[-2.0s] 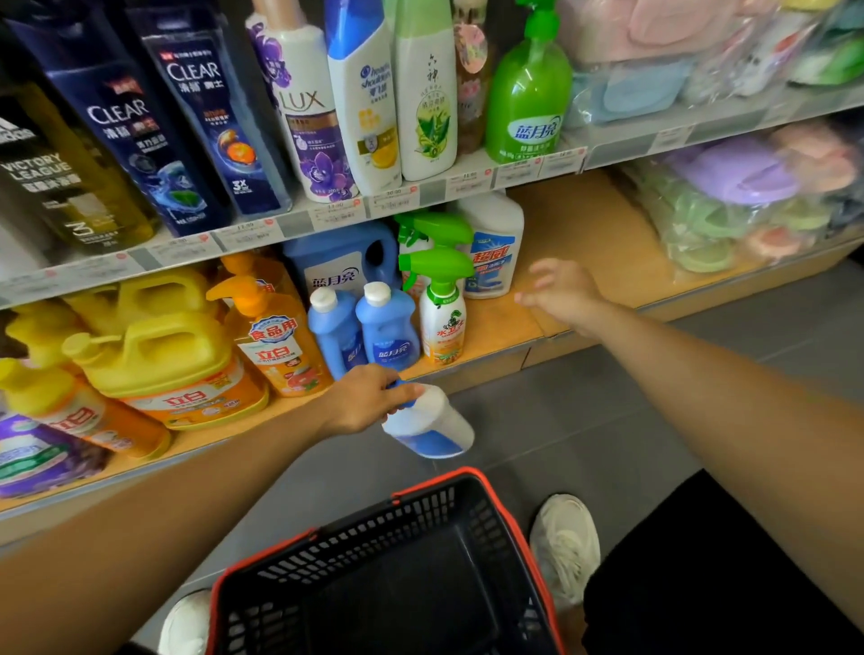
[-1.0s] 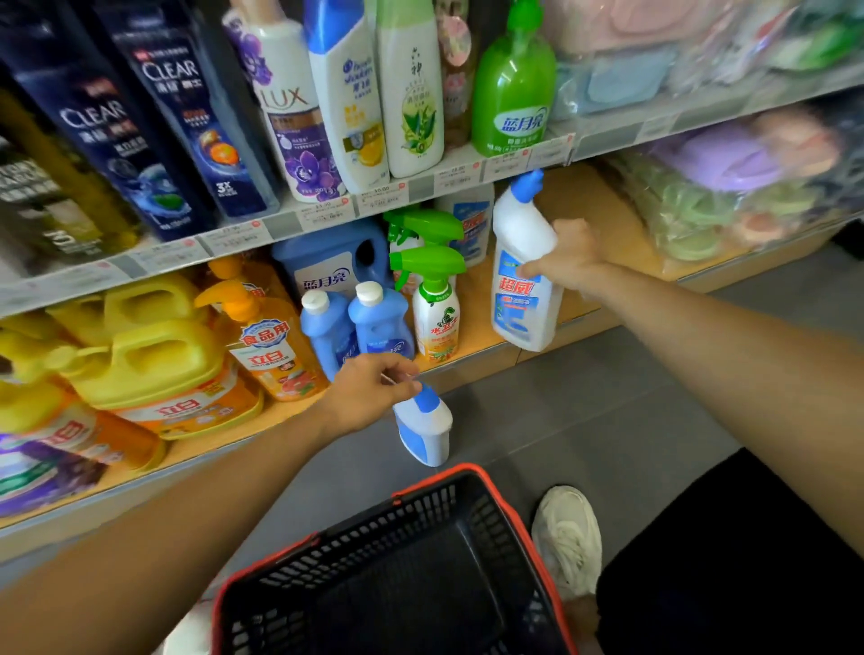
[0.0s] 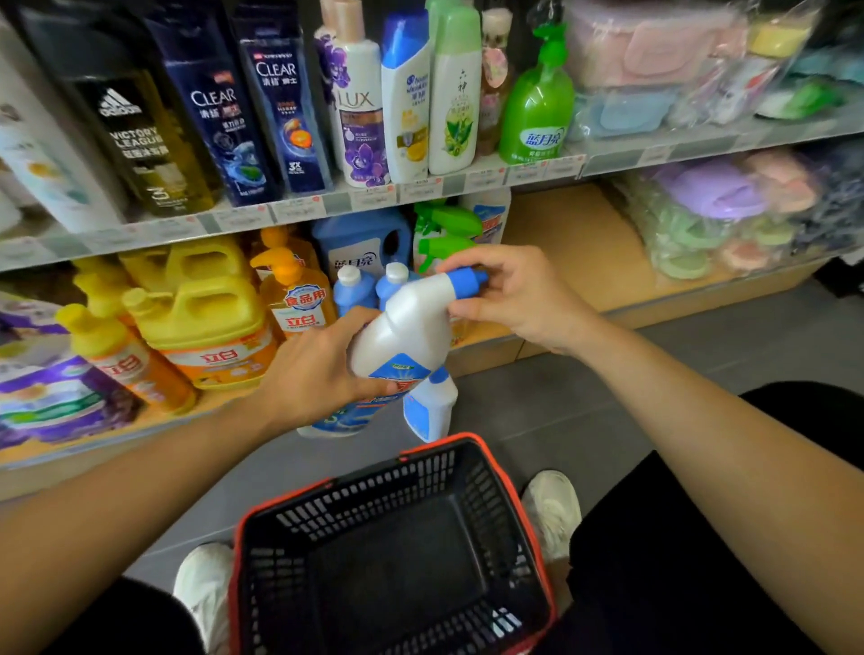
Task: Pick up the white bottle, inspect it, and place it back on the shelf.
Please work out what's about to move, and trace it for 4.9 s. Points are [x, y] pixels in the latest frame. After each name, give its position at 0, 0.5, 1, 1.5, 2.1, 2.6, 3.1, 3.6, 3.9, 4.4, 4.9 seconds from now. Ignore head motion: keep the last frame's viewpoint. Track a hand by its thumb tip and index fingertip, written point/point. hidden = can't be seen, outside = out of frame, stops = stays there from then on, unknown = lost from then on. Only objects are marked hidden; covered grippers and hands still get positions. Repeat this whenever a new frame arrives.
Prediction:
white toilet cleaner bottle with blue cap: [391, 354] [395, 357] [396, 361] [408, 367] [371, 314] [367, 276] [365, 286] [386, 287] [414, 319] [460, 342] [519, 359]
left hand: [404, 388]/[384, 324] [408, 383]/[393, 321] [419, 383]/[400, 329] [418, 381]/[416, 336] [361, 331]/[359, 295] [332, 284]/[338, 280] [317, 295]/[330, 288] [377, 364]/[352, 272] [409, 372]/[390, 297] [456, 376]/[452, 304] [454, 315]/[459, 288]
right hand: [452, 311]/[443, 269] [470, 268]/[461, 257] [466, 265]/[455, 259] [478, 258]/[466, 261] [433, 360]/[430, 294] [398, 363]/[452, 239] [452, 314]/[457, 250] [446, 345]/[429, 280] [443, 350]/[431, 305] [491, 282]/[495, 255] [505, 319]/[517, 307]

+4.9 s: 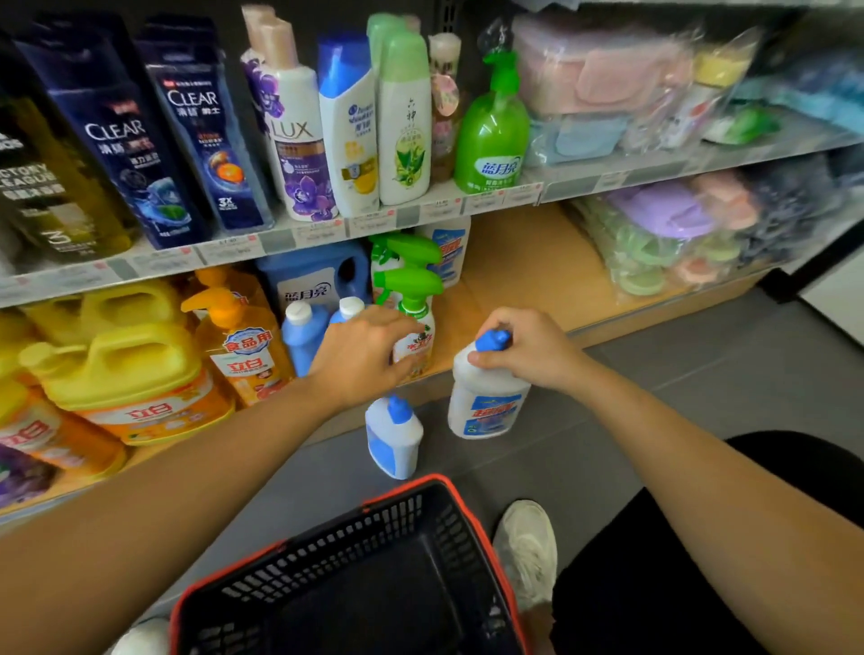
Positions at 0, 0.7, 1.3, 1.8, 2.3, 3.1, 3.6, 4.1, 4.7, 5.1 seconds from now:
white toilet cleaner bottle with blue cap: [487, 388] [454, 422] stops
white toilet cleaner bottle with blue cap: [447, 250] [447, 250] [447, 249] [459, 265] [508, 304] [327, 519] [323, 451] [327, 475] [403, 342] [392, 355]
left hand: [415, 356]/[419, 326] [416, 315]/[407, 271] [406, 305]/[391, 272] [409, 309]/[398, 271] [420, 335]/[422, 282] [309, 377]/[356, 318] [288, 327]/[311, 278] [289, 306]/[320, 263] [353, 423]/[356, 367] [353, 404]/[332, 342]
right hand: [469, 358]/[481, 345] [456, 347]/[465, 345] [435, 248]/[454, 232] [442, 275]/[472, 255] [498, 324]/[504, 280] [397, 463]/[357, 382] [351, 444]/[348, 349] [354, 448]/[347, 366] [436, 305]/[435, 288] [448, 308]/[468, 318]

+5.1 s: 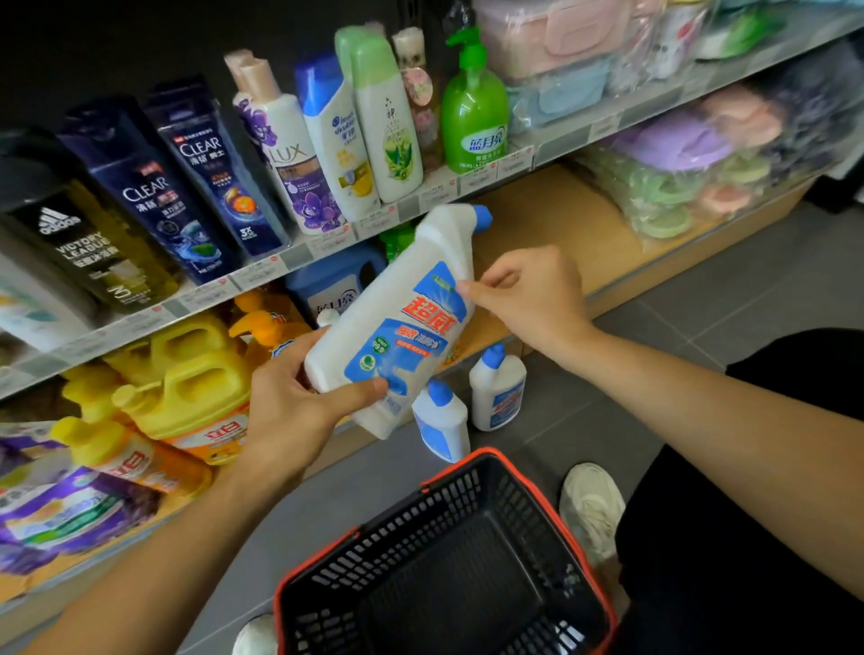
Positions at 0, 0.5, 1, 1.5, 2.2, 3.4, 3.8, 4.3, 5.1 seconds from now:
white toilet cleaner bottle with blue cap: [441, 421] [441, 421] [441, 421] [441, 421] [441, 421] [441, 421] [445, 429] [437, 427] [413, 420]
white toilet cleaner bottle with blue cap: [401, 324] [435, 365] [423, 313] [388, 344] [426, 289] [504, 323] [502, 280] [474, 279] [464, 266]
left hand: [384, 384]/[357, 333] [438, 394]/[428, 317] [365, 289]/[365, 257] [337, 302]/[325, 308] [445, 435]/[452, 406] [454, 319]/[451, 317] [440, 422]/[451, 382] [426, 415]/[430, 393] [406, 403]/[392, 390]
right hand: [458, 282]/[479, 288] [444, 399]/[432, 354] [429, 338]/[428, 292] [402, 374]/[388, 306] [441, 274]/[440, 253] [499, 331]/[497, 275] [495, 273]/[511, 230] [475, 259]/[489, 247] [470, 368]/[493, 365]

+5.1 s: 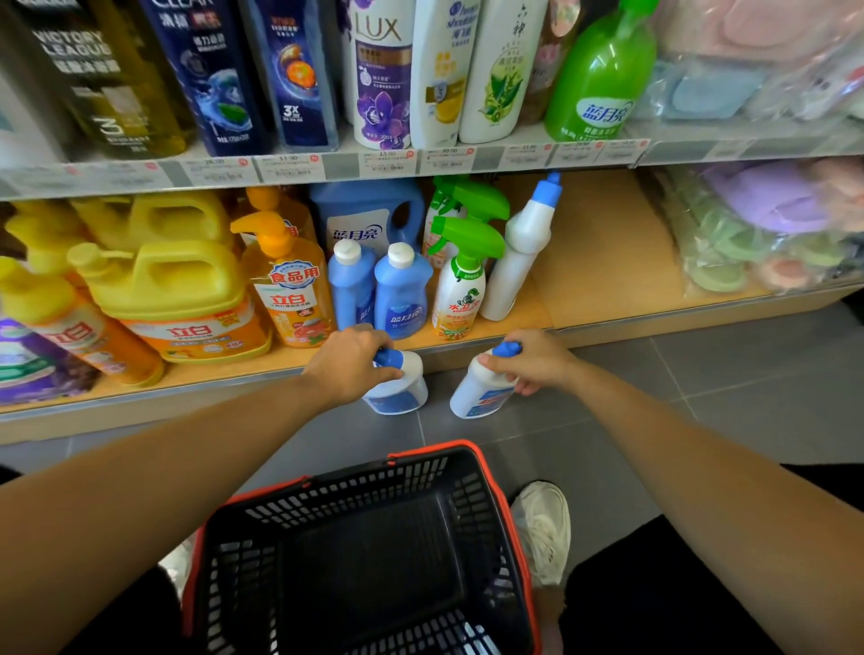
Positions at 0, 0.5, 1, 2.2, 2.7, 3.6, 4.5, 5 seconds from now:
white toilet cleaner bottle with blue cap: [394, 384] [406, 399] [421, 380] [411, 348] [420, 342] [557, 307] [541, 295] [545, 275]
white toilet cleaner bottle with blue cap: [485, 384] [542, 345] [552, 285] [539, 257] [523, 204] stops
left hand: [400, 370]/[388, 349] [416, 387]/[410, 366] [432, 339]/[419, 325] [420, 308]/[405, 288] [427, 293]/[415, 278] [390, 307]/[402, 256] [396, 314]/[401, 262] [394, 314]/[400, 260]
right hand: [479, 357]/[502, 361] [556, 281]/[577, 291] [567, 221]/[579, 230] [551, 192]/[564, 206] [513, 256]/[526, 236] [553, 279]/[588, 268] [554, 243]/[558, 224] [543, 237]/[553, 207]

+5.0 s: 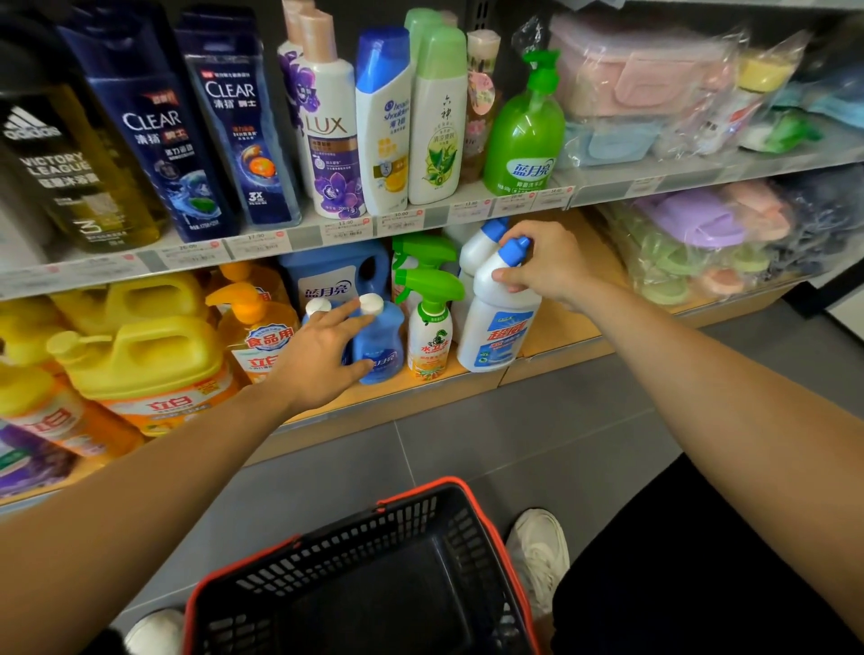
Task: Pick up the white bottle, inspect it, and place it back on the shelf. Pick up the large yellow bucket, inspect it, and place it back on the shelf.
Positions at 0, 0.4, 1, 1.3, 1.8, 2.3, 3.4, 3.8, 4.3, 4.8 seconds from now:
large yellow detergent jug with orange label: [149, 374] [149, 374] [149, 374] [149, 374] [149, 374] [136, 409] [206, 505] [243, 449] [316, 452] [306, 452]
left hand: [368, 363]/[369, 312] [342, 358]/[342, 309] [327, 363]/[333, 321] [331, 356]/[343, 306] [156, 382]/[164, 333] [129, 409]/[133, 374] [172, 455]/[196, 409] [200, 403]/[201, 349] [270, 414]/[253, 362] [250, 399]/[277, 369]
right hand: [496, 278]/[501, 251] [496, 269]/[502, 248] [489, 290]/[511, 236] [467, 316]/[506, 290] [305, 367]/[304, 327] [243, 328]/[220, 292] [213, 431]/[217, 415] [268, 394]/[273, 366] [294, 410]/[339, 405] [316, 400]/[336, 387]

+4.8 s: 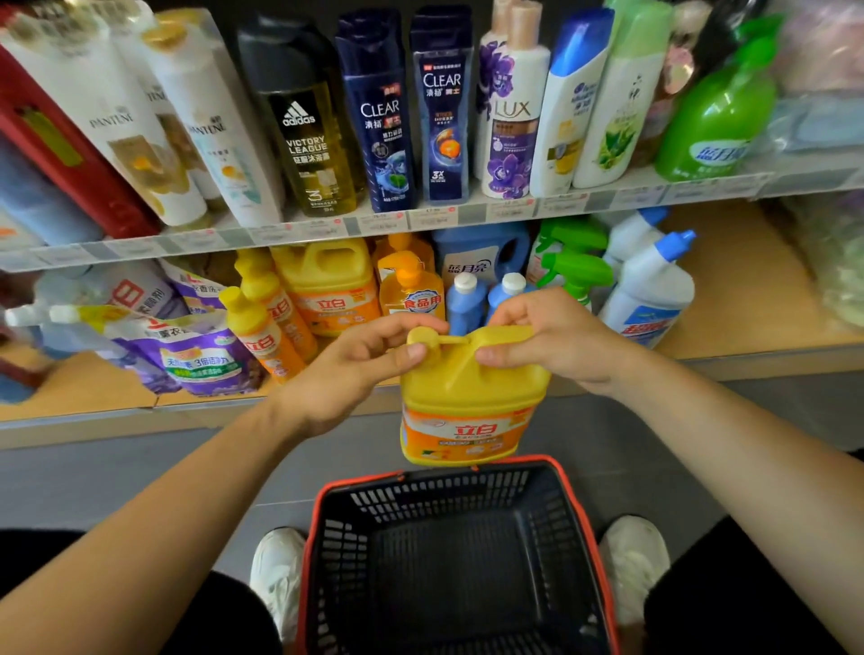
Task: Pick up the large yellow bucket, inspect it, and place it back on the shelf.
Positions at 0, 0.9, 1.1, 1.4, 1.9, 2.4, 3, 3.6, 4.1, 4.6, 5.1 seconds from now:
large yellow detergent jug with orange label: [470, 396] [448, 402] [454, 371] [442, 329] [409, 349] [438, 378] [448, 351] [427, 352] [424, 367] [429, 341] [408, 305]
left hand: [427, 344]/[447, 324] [383, 331]/[411, 323] [394, 386]/[407, 355] [398, 385]/[392, 344] [405, 366]/[362, 284] [447, 396]/[432, 293] [403, 331]/[401, 285] [375, 310]/[363, 293] [378, 322]/[389, 317] [369, 357]/[391, 354] [367, 379]/[376, 371]
right hand: [474, 357]/[489, 350] [452, 358]/[471, 356] [479, 321]/[490, 316] [523, 267]/[529, 285] [485, 299]/[507, 261] [446, 417]/[434, 326] [450, 374]/[455, 300] [447, 376]/[450, 301] [445, 400]/[443, 314] [462, 353]/[466, 298] [455, 298]/[447, 271]

